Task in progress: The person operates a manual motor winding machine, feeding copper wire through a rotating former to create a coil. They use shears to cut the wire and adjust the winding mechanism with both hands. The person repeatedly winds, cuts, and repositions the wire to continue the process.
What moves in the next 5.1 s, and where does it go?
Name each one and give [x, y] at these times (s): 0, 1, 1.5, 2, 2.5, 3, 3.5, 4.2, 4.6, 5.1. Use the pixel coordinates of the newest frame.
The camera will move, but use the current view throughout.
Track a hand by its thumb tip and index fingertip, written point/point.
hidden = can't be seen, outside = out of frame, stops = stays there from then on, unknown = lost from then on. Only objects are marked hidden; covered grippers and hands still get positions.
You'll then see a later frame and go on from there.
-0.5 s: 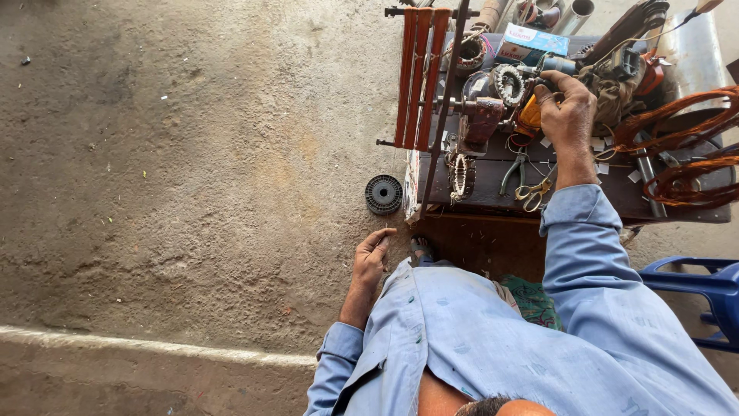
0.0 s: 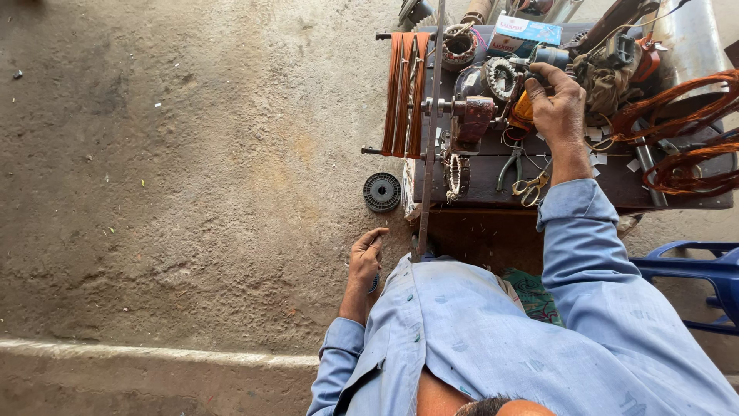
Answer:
winding former with copper wire coils: [406, 95] [409, 78] stops
short white tie wire: hidden [535, 154] [513, 138] [530, 132] [509, 112] [546, 120] [505, 130] [438, 93] [443, 99] [429, 55]
left hand: [380, 239]/[387, 230] [382, 232]/[388, 227] [381, 230]/[386, 225] [347, 227]/[343, 209] [489, 163]/[486, 114] [517, 161]/[522, 115] [492, 134]/[494, 128] [376, 57]/[378, 40] [389, 49]/[394, 33] [412, 75]/[413, 68]
right hand: [526, 80]/[530, 67] [558, 125]/[558, 120] [507, 150]/[511, 142] [551, 125]/[547, 124] [517, 124]/[522, 115] [559, 127]/[561, 122] [503, 143]/[510, 92] [450, 107]/[454, 102] [453, 113]/[458, 108] [440, 66]/[444, 64]

